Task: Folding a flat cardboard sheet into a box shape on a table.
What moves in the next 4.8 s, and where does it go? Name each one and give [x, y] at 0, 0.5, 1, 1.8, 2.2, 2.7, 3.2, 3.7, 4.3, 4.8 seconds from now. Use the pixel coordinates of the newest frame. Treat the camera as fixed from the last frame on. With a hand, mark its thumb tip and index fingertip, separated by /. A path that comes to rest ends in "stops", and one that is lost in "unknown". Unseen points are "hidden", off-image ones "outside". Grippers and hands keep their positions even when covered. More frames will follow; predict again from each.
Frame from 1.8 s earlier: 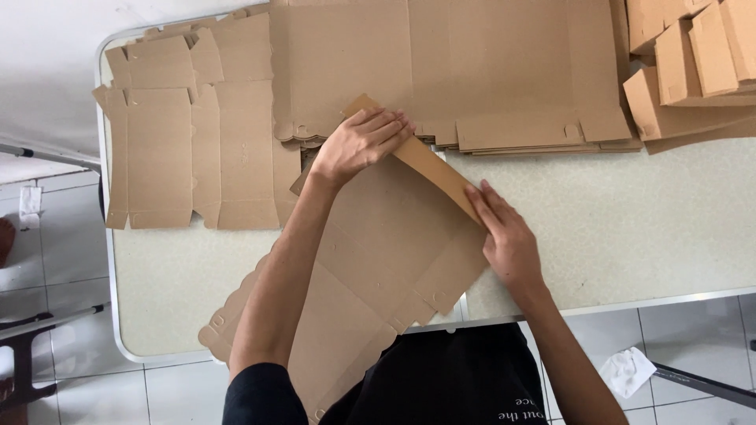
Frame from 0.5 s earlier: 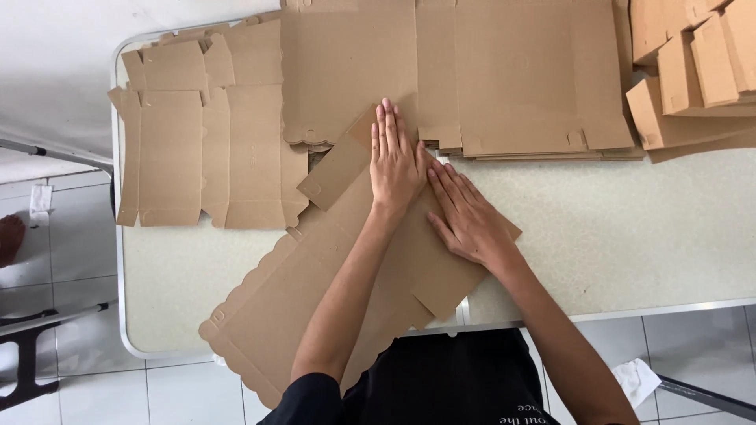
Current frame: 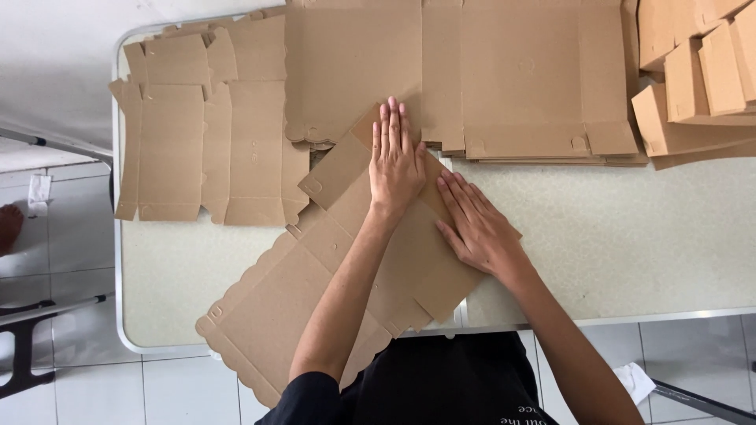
brown cardboard box blank with scalloped lid: [354, 257] [354, 256] [356, 247] [435, 195] [440, 187] [415, 167] [408, 136] [405, 135] [406, 138] [383, 135]
left hand: [423, 142]/[403, 106] [410, 137]/[393, 103] [356, 176]/[319, 142] [372, 157]/[351, 150] [362, 173]/[353, 150] [384, 135]/[374, 122] [375, 113]/[360, 48] [437, 235]/[430, 186] [429, 216]/[412, 166] [425, 220]/[426, 175]
right hand: [435, 223]/[438, 181] [457, 238]/[462, 202] [484, 209]/[495, 216] [618, 172]/[615, 153] [634, 173]/[632, 153] [464, 222]/[454, 158] [438, 236]/[436, 200] [451, 214]/[447, 199] [555, 176]/[604, 131] [471, 250]/[468, 145]

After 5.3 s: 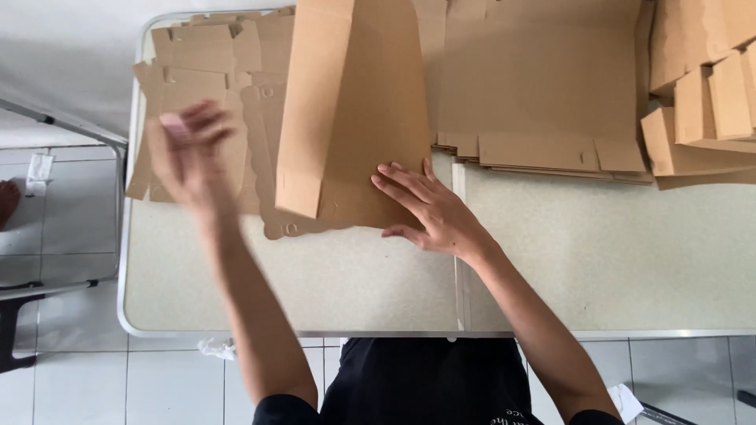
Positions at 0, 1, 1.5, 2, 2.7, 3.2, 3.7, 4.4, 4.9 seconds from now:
brown cardboard box blank with scalloped lid: [352, 128] [346, 151] [352, 149] [356, 151] [414, 175] [444, 219] [448, 230] [451, 229] [479, 169]
left hand: [180, 132]/[198, 112] [417, 131]/[414, 96] [418, 126]/[417, 105] [412, 140]/[417, 105] [402, 60]/[357, 61] [392, 141]/[383, 120] [391, 159]/[374, 134] [333, 192]/[359, 180] [395, 180]/[367, 150]
right hand: [380, 238]/[372, 181] [395, 210]/[414, 165] [442, 200]/[442, 170] [405, 200]/[411, 178] [511, 183]/[510, 157] [530, 161]/[552, 140] [511, 165]/[546, 137] [568, 211]/[551, 189] [611, 128]/[607, 151]

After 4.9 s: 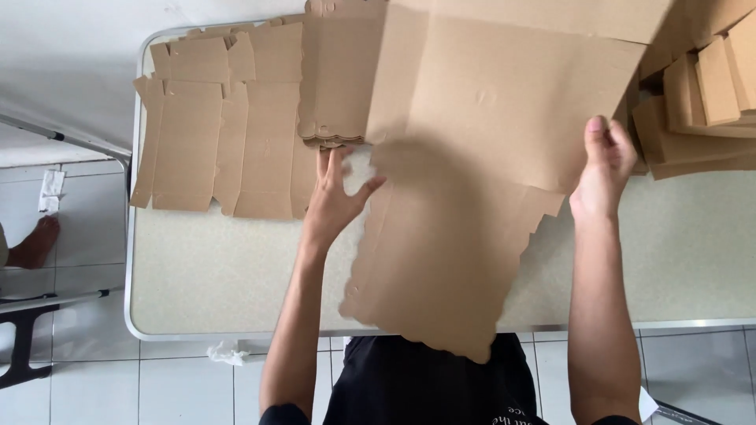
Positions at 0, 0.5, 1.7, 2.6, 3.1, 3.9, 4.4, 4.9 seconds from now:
brown cardboard box blank with scalloped lid: [467, 165] [429, 139] [384, 146] [371, 143] [374, 162] [374, 186] [379, 190] [382, 187]
left hand: [382, 178]/[355, 150] [311, 145]/[297, 135] [398, 195]/[412, 177] [443, 205]/[449, 204] [468, 240]/[475, 243] [473, 267]/[472, 274] [475, 266]/[474, 268] [478, 264]/[474, 266]
right hand: [593, 119]/[590, 142] [540, 149]/[601, 113] [513, 176]/[559, 143] [490, 214]/[476, 185] [511, 166]/[524, 135] [514, 130]/[512, 102] [472, 147]/[485, 128] [493, 158]/[506, 153]

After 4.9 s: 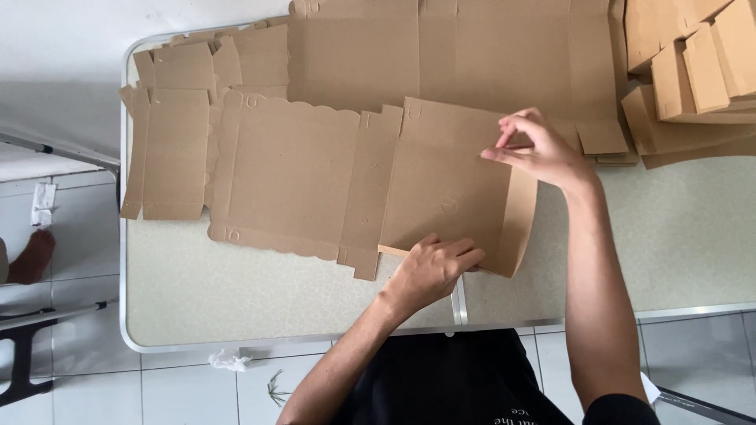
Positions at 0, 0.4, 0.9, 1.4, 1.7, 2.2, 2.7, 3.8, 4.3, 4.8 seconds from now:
brown cardboard box blank with scalloped lid: [376, 189] [379, 189] [378, 190] [377, 189] [378, 191] [379, 188] [385, 187] [464, 188] [481, 181] [468, 189]
left hand: [474, 262]/[471, 265] [474, 259]/[471, 264] [475, 258]/[472, 267] [479, 262]/[474, 268] [478, 259]/[475, 262] [389, 213]/[380, 201] [244, 209]/[185, 207] [378, 197]/[374, 159] [422, 208]/[394, 156] [439, 202]/[375, 158]
right hand: [486, 155]/[499, 150] [487, 130]/[500, 129] [501, 137]/[513, 146] [500, 137]/[501, 140] [494, 149]/[492, 146] [494, 142]/[501, 117] [467, 235]/[462, 214] [546, 183]/[535, 159] [546, 208]/[527, 168] [458, 229]/[476, 154]

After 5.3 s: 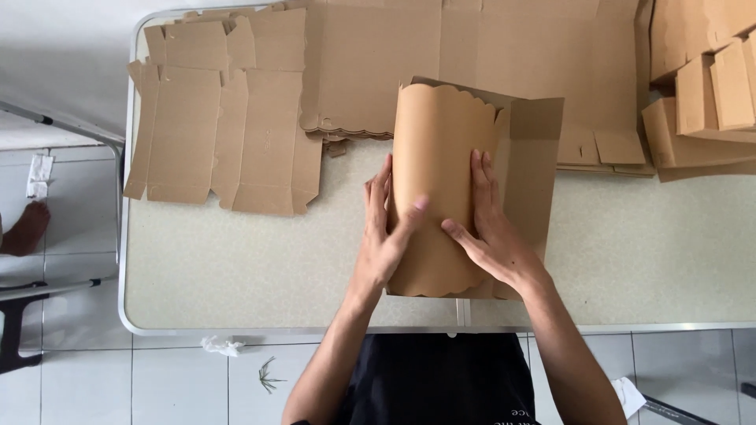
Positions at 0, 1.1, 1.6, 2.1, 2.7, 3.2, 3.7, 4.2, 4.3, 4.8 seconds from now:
brown cardboard box blank with scalloped lid: [463, 192] [445, 182] [438, 188] [430, 190] [427, 191] [426, 193] [421, 185] [426, 179] [432, 176] [427, 163]
left hand: [431, 203]/[389, 157] [382, 196]/[357, 156] [367, 162]/[342, 142] [354, 150]/[351, 135] [348, 140]/[340, 129] [368, 203]/[362, 193] [342, 199]/[334, 179] [420, 302]/[357, 194] [431, 293]/[360, 199] [391, 237]/[360, 194]
right hand: [437, 214]/[472, 148] [389, 251]/[392, 192] [393, 246]/[387, 196] [381, 248]/[373, 198] [379, 248]/[371, 201] [387, 247]/[377, 200] [470, 250]/[495, 176] [527, 224]/[518, 176] [563, 260]/[491, 196] [393, 271]/[366, 246]

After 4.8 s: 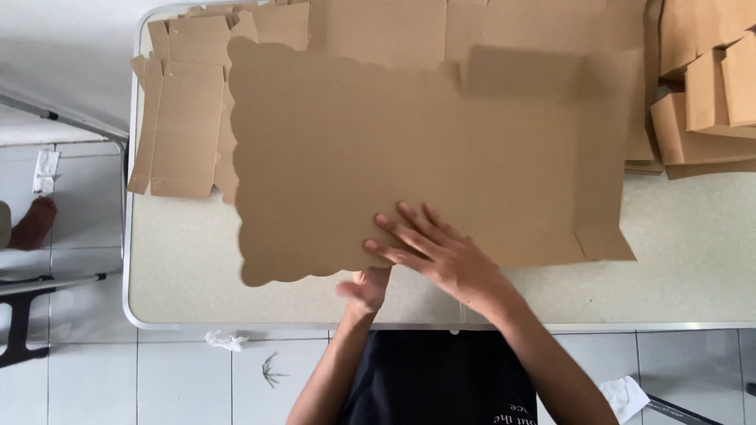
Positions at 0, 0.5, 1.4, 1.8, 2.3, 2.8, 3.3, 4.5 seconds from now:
brown cardboard box blank with scalloped lid: [431, 159] [467, 126] [487, 113] [485, 112] [483, 112] [483, 110] [478, 116] [473, 111]
left hand: [395, 234]/[364, 191] [417, 270]/[406, 280] [384, 211]/[380, 215] [378, 194]/[376, 194] [369, 198]/[369, 201] [387, 213]/[380, 214] [377, 203]/[377, 204] [372, 212]/[366, 214]
right hand: [396, 269]/[369, 243] [440, 207]/[422, 201] [437, 201]/[427, 201] [428, 188]/[422, 193] [433, 186]/[426, 194] [432, 199]/[418, 202] [414, 201]/[409, 194] [398, 202]/[396, 205]

